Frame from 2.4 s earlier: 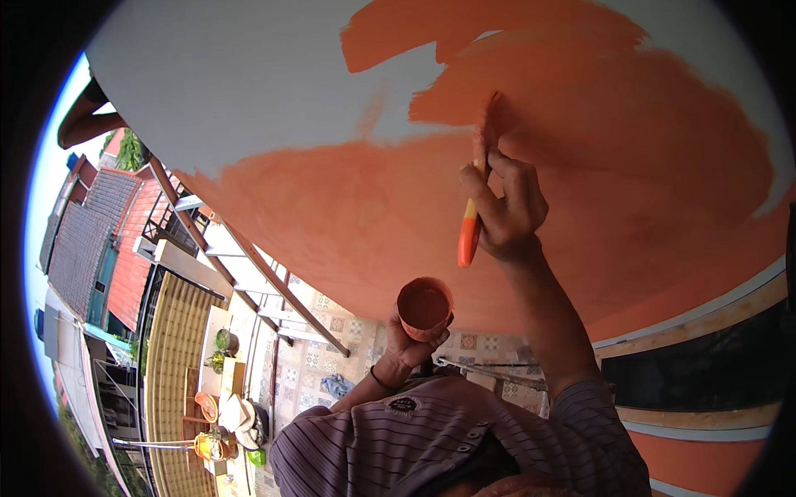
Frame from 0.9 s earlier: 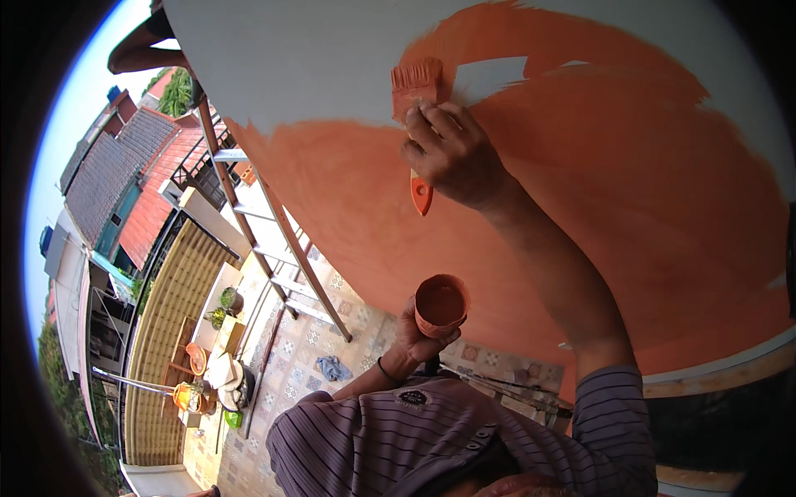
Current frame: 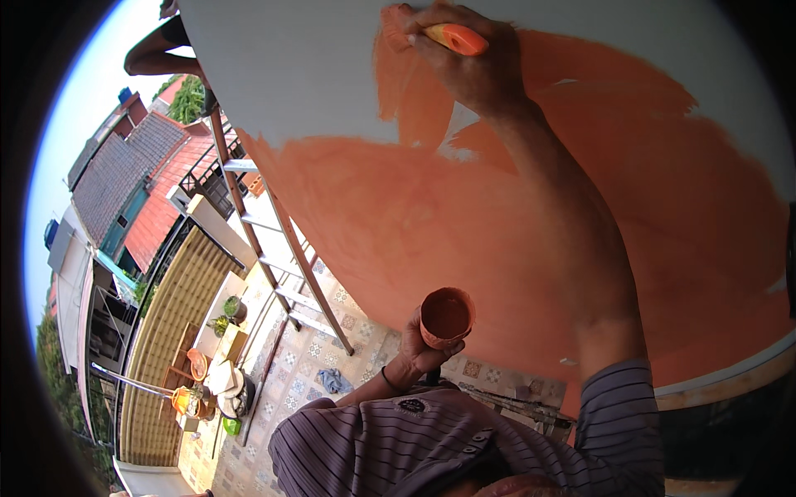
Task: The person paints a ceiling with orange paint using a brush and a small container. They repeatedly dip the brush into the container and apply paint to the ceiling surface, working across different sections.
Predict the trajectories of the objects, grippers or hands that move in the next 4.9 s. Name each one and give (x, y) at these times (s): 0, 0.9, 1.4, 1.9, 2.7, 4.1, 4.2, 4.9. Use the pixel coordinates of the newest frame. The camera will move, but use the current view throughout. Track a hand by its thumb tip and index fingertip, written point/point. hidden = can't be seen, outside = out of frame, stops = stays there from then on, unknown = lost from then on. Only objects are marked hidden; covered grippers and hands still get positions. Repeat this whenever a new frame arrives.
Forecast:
paintbrush with orange and yellow handle: (430, 32) (440, 137) (460, 122) (513, 149) (479, 150) (568, 61) (537, 31) (762, 181)
small paint cup: (446, 317) (455, 320) (452, 317) (453, 321) (454, 321) (466, 322) (472, 322) (472, 327)
left hand: (425, 307)/(448, 302) (432, 308)/(458, 305) (432, 306)/(458, 303) (432, 310)/(460, 305) (434, 309)/(463, 306) (448, 310)/(478, 309) (452, 311)/(482, 309) (455, 316)/(486, 314)
right hand: (415, 40)/(410, 35) (448, 129)/(432, 131) (469, 124)/(453, 118) (518, 152)/(506, 145) (476, 160)/(470, 154) (537, 61)/(531, 57) (513, 27)/(514, 18) (756, 160)/(759, 158)

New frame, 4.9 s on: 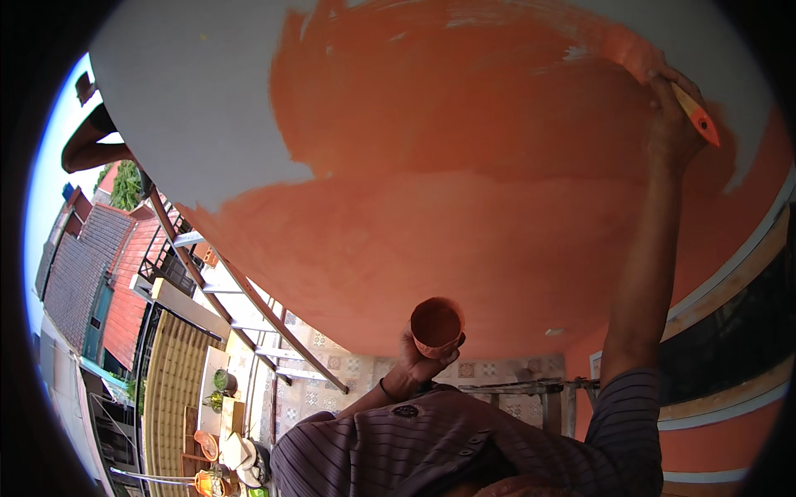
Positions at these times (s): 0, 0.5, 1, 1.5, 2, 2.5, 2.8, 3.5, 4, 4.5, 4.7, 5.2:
paintbrush with orange and yellow handle: (668, 87) (368, 75) (658, 97) (663, 97) (510, 127) (536, 168) (507, 198) (498, 106) (699, 92) (735, 125) (676, 111) (681, 79)
right hand: (654, 70)/(657, 68) (373, 83)/(375, 75) (637, 77)/(640, 76) (638, 77)/(638, 80) (505, 123)/(503, 124) (528, 162)/(527, 164) (510, 191)/(506, 194) (499, 103)/(495, 105) (683, 81)/(684, 75) (725, 108)/(726, 104) (671, 107)/(672, 104) (670, 70)/(670, 67)

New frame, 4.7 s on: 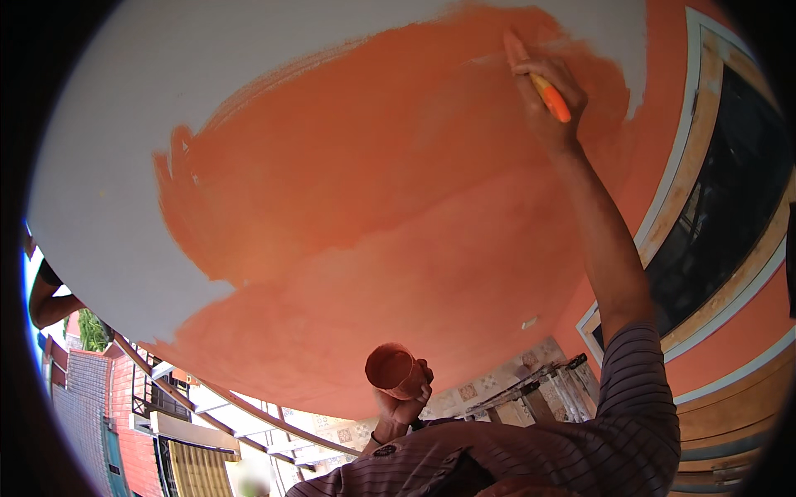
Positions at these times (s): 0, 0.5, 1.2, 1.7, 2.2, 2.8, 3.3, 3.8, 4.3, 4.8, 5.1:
paintbrush with orange and yellow handle: (534, 75) (525, 40) (435, 22) (264, 112) (250, 64) (394, 9) (341, 186) (264, 236) (243, 321) (409, 110) (515, 100)
small paint cup: (393, 372) (402, 373) (401, 371) (396, 380) (387, 384) (389, 389) (401, 383) (388, 386) (382, 389) (369, 398) (374, 393)
left hand: (379, 367)/(406, 357) (381, 367)/(410, 357) (380, 364)/(410, 356) (375, 375)/(402, 365) (367, 382)/(391, 367) (369, 384)/(393, 372) (378, 382)/(404, 368) (366, 383)/(393, 368) (362, 386)/(386, 369) (351, 397)/(373, 382) (355, 393)/(380, 378)
right hand: (526, 73)/(526, 70) (511, 37)/(509, 35) (418, 18)/(421, 18) (267, 91)/(262, 94) (233, 67)/(240, 74) (377, 9)/(378, 11) (329, 178)/(327, 179) (254, 231)/(254, 235) (245, 318)/(244, 318) (393, 107)/(394, 103) (489, 97)/(484, 95)

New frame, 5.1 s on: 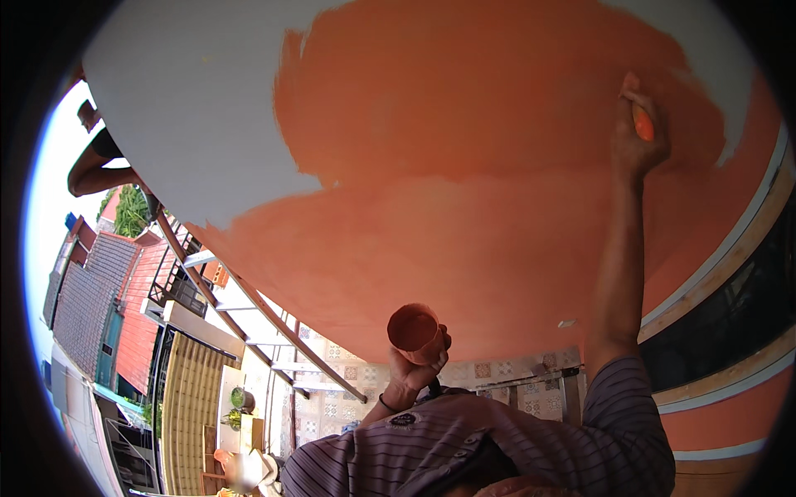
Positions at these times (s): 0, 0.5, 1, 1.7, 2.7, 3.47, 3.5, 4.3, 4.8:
paintbrush with orange and yellow handle: (636, 106) (376, 174) (507, 90) (698, 92) (676, 63) (696, 38) (682, 32) (497, 35) (512, 16)
small paint cup: (415, 333) (427, 333) (432, 331) (431, 323) (447, 314) (438, 321) stops
left hand: (397, 327)/(426, 320) (410, 326)/(441, 320) (415, 323)/(444, 319) (418, 317)/(448, 313) (435, 305)/(464, 305) (427, 309)/(454, 310) stops
right hand: (614, 94)/(612, 92) (371, 174)/(369, 173) (498, 92)/(494, 85) (688, 81)/(688, 79) (671, 61)/(671, 59) (678, 30)/(676, 29) (665, 24)/(663, 23) (511, 38)/(501, 37) (510, 2)/(504, 2)

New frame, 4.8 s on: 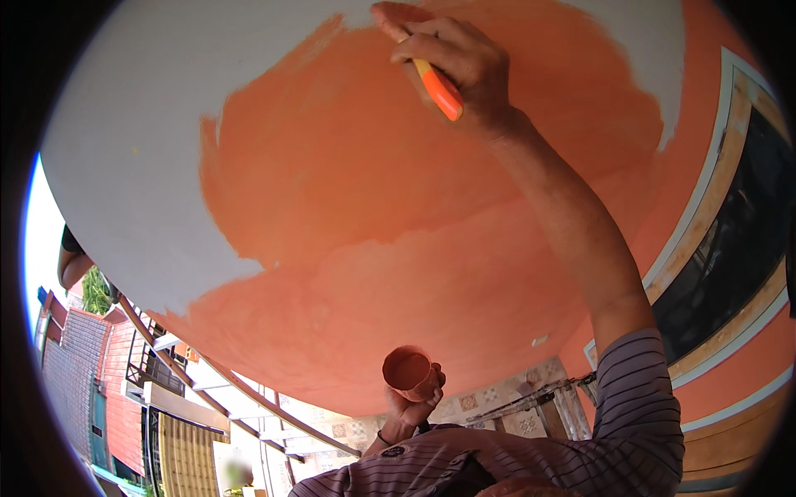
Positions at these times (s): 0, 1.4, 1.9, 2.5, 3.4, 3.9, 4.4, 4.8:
paintbrush with orange and yellow handle: (417, 60) (278, 206) (632, 110) (542, 155) (596, 166) (523, 157) (437, 256) (626, 150)
small paint cup: (409, 373) (408, 376) (391, 378) (416, 372) (406, 385) (403, 383) (415, 376) (396, 376)
left hand: (391, 367)/(420, 359) (388, 372)/(418, 364) (377, 376)/(403, 366) (402, 365)/(431, 358) (396, 378)/(422, 369) (392, 377)/(418, 368) (402, 370)/(430, 364) (389, 369)/(418, 362)
right hand: (413, 44)/(406, 46) (293, 188)/(294, 192) (621, 98)/(623, 96) (535, 161)/(535, 159) (570, 162)/(572, 161) (512, 158)/(513, 158) (443, 244)/(441, 247) (617, 144)/(615, 142)

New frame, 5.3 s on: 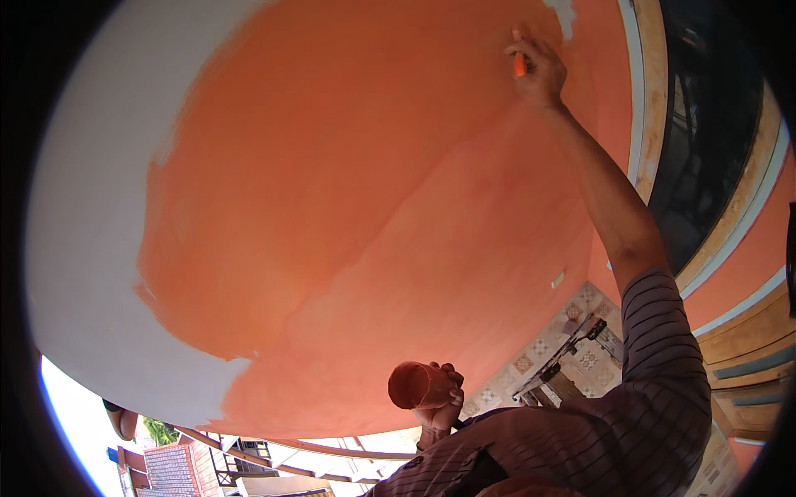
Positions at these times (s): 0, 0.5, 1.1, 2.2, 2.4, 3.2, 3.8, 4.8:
paintbrush with orange and yellow handle: (517, 52) (567, 40) (589, 65) (590, 57) (521, 57) (459, 212) (527, 24) outside
right hand: (517, 50)/(513, 48) (549, 36)/(548, 34) (576, 49)/(575, 52) (574, 40)/(576, 43) (514, 57)/(516, 55) (461, 201)/(463, 204) (510, 25)/(510, 23) (394, 6)/(394, 2)

